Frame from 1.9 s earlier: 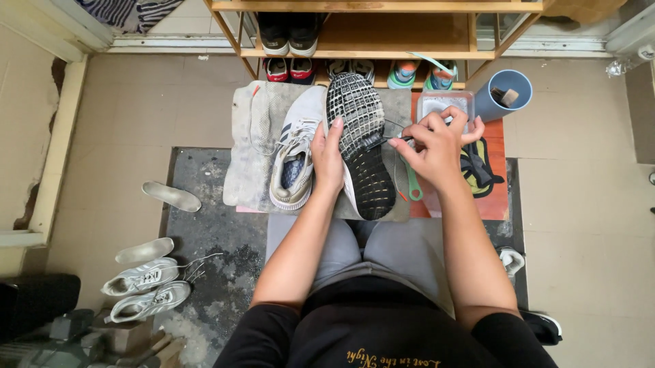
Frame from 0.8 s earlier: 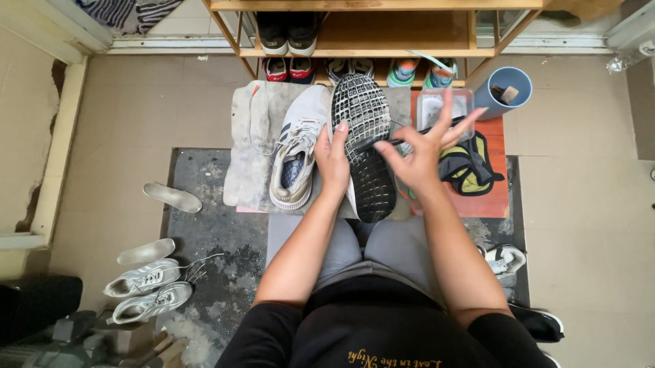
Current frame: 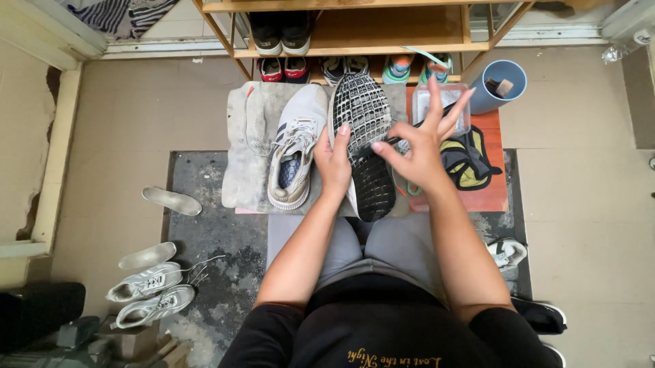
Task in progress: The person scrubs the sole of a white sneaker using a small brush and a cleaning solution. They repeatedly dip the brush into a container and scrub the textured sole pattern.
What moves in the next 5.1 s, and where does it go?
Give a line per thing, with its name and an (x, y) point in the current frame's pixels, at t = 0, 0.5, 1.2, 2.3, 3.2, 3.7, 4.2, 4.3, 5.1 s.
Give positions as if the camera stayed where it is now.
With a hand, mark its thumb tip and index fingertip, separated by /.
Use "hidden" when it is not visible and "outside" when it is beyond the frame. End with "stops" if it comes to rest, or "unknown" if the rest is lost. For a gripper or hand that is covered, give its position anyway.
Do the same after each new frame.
small black brush: (393, 141) (410, 131) (411, 131) (445, 127) (385, 161) (401, 144) (399, 146) (394, 155) (403, 142)
right hand: (370, 144)/(390, 140) (400, 124)/(414, 131) (397, 125)/(413, 136) (437, 119)/(441, 130) (386, 167)/(377, 157) (410, 151)/(401, 147) (404, 152)/(397, 146) (398, 158)/(392, 153) (401, 147)/(404, 146)

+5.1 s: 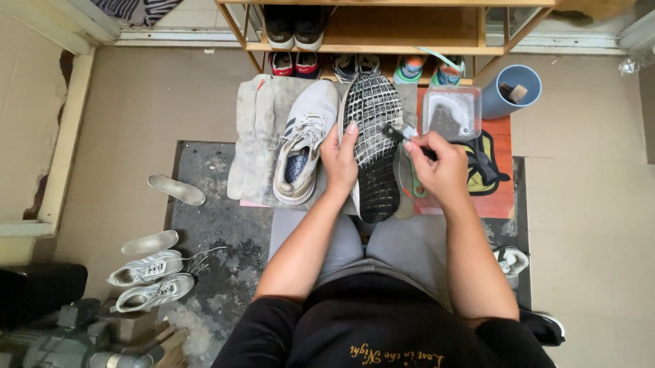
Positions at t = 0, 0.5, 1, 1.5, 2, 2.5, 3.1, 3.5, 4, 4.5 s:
white sneaker with black grid sole: (372, 146) (375, 145) (374, 144) (378, 147) (379, 147) (381, 153) (381, 151) (383, 153) (387, 159) (384, 159)
small black brush: (411, 143) (397, 144) (402, 144) (390, 152) (400, 141) (390, 149) (399, 135) (396, 136) (399, 126) (417, 118)
left hand: (355, 125)/(359, 128) (357, 124)/(361, 129) (356, 120)/(359, 129) (359, 119)/(362, 130) (362, 116)/(364, 128) (356, 121)/(367, 123) (343, 125)/(361, 131) (350, 125)/(369, 125) (393, 146)/(377, 122) (388, 146)/(375, 122)
right hand: (409, 148)/(412, 148) (396, 148)/(398, 147) (398, 148)/(400, 145) (390, 152)/(390, 149) (396, 145)/(399, 139) (393, 149)/(391, 147) (398, 141)/(399, 135) (395, 141)/(397, 135) (399, 131)/(401, 127) (415, 124)/(419, 120)

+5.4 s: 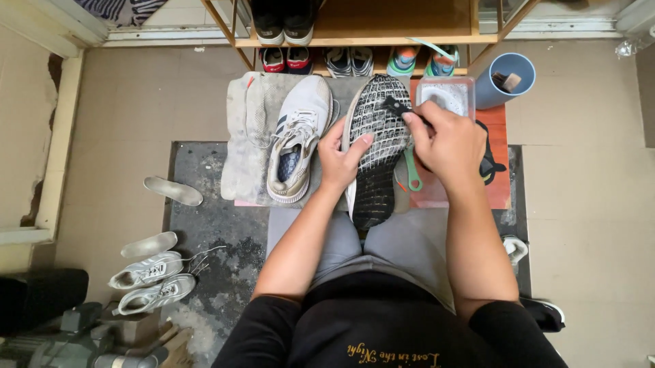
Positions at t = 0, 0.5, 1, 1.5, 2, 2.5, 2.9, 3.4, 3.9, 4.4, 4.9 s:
white sneaker with black grid sole: (378, 150) (379, 152) (375, 152) (363, 147) (369, 143) (373, 144) (371, 146) (376, 146) (369, 143) (371, 146) (371, 148)
small black brush: (411, 117) (408, 123) (417, 122) (446, 123) (400, 172) (407, 159) (402, 158) (420, 135) (412, 141) (399, 145) (405, 143)
left hand: (373, 134)/(362, 114) (377, 137)/(364, 115) (369, 136)/(358, 115) (349, 121)/(340, 103) (363, 127)/(344, 101) (363, 129)/(343, 109) (385, 161)/(337, 120) (408, 183)/(346, 123) (383, 183)/(347, 110) (391, 188)/(342, 129) (391, 189)/(342, 130)
right hand: (411, 120)/(416, 116) (406, 127)/(412, 124) (416, 127)/(421, 124) (441, 130)/(445, 120) (391, 175)/(395, 152) (391, 170)/(398, 176) (387, 170)/(390, 155) (423, 139)/(422, 136) (412, 145)/(411, 139) (399, 149)/(395, 142) (406, 145)/(406, 141)

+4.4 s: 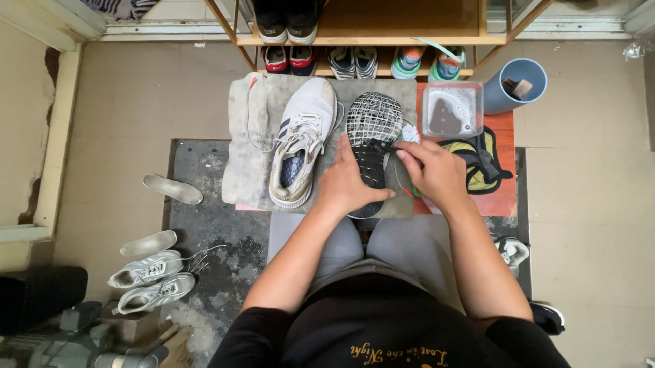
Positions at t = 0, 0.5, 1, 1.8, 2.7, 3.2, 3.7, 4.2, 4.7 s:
small black brush: (400, 150) (406, 149) (397, 145) (382, 147) (407, 145) (416, 150) (415, 144) (378, 146) (414, 145)
right hand: (400, 154)/(396, 147) (407, 151)/(407, 147) (397, 143)/(402, 145) (380, 145)/(386, 147) (402, 144)/(410, 149) (410, 147)/(416, 157) (413, 145)/(419, 148) (375, 141)/(380, 145) (412, 144)/(418, 151)

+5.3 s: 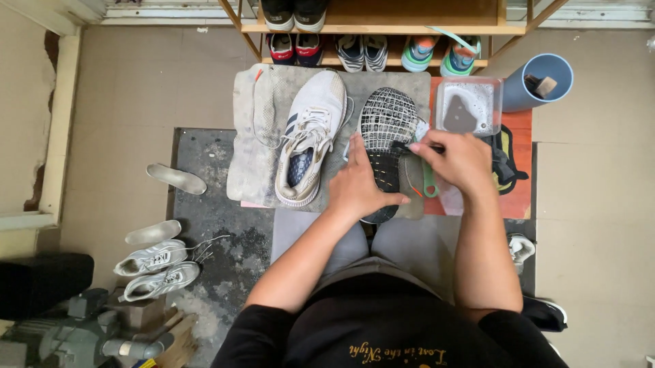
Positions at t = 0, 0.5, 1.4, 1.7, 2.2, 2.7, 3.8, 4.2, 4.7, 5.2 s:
small black brush: (419, 149) (433, 143) (430, 144) (428, 145) (416, 148) (419, 142) (422, 152) (423, 151) (419, 156) (413, 159)
right hand: (416, 147)/(422, 151) (429, 143)/(437, 148) (436, 151)/(430, 140) (436, 151)/(431, 144) (428, 150)/(422, 144) (433, 144)/(424, 140) (433, 161)/(426, 153) (432, 159)/(428, 153) (427, 165)/(423, 160) (422, 167)/(417, 161)

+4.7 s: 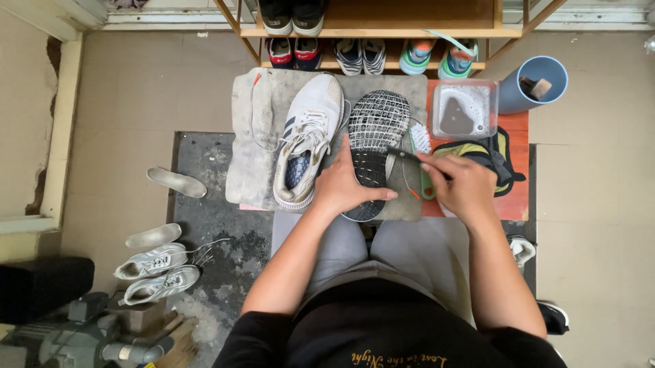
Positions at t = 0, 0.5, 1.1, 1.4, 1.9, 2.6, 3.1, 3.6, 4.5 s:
small black brush: (416, 157) (410, 160) (411, 157) (415, 151) (409, 152) (397, 149) (399, 143) (396, 141) (390, 148)
right hand: (424, 166)/(420, 161) (419, 168)/(414, 162) (422, 164)/(415, 157) (424, 156)/(419, 150) (418, 156)/(415, 151) (405, 152)/(399, 147) (407, 147)/(400, 143) (402, 144)/(397, 140) (397, 149)/(392, 145)

